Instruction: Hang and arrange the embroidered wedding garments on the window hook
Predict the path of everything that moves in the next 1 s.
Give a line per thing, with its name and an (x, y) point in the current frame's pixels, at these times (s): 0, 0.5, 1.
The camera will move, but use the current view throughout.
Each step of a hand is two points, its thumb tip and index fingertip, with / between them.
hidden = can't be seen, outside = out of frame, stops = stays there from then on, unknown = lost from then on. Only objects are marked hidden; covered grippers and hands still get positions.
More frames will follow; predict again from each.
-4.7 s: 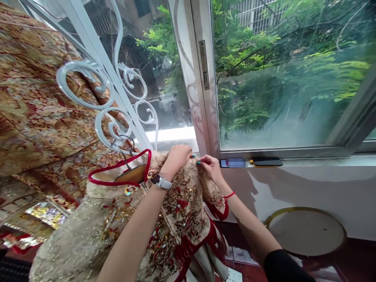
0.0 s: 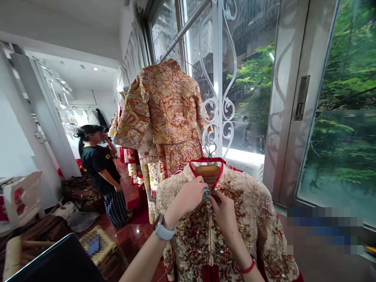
cream embroidered jacket with red trim: (210, 227) (222, 222) (232, 219)
left hand: (203, 189)/(207, 195) (180, 188)/(185, 195) (184, 209)/(173, 191)

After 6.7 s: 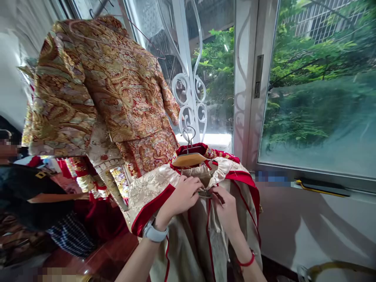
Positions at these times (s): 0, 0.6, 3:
cream skirt with red trim: (197, 223) (199, 231) outside
right hand: (212, 194)/(208, 196) (209, 197)/(207, 201) outside

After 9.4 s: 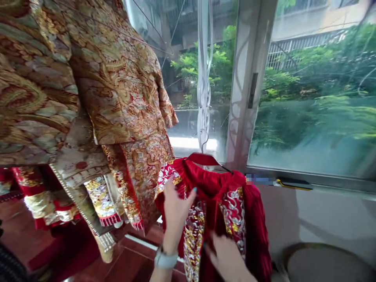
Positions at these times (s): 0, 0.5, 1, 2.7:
red skirt with embroidered panels: (213, 219) (210, 210) (205, 214) outside
left hand: (191, 193)/(176, 180) (206, 212)/(213, 212) (199, 215)/(205, 219) outside
right hand: (208, 240)/(208, 235) (228, 229)/(225, 238) (225, 240)/(231, 251) outside

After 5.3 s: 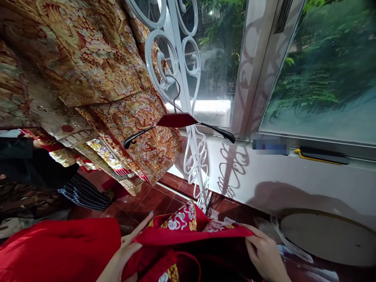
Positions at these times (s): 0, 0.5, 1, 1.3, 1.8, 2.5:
red skirt with embroidered panels: (191, 247) (219, 262) (203, 224) (188, 211) (180, 185) (183, 187)
right hand: (249, 237)/(241, 240) (279, 248)/(268, 242) (245, 175)/(229, 175) (225, 163)/(212, 164) (210, 157)/(194, 152) (204, 140)/(194, 121)

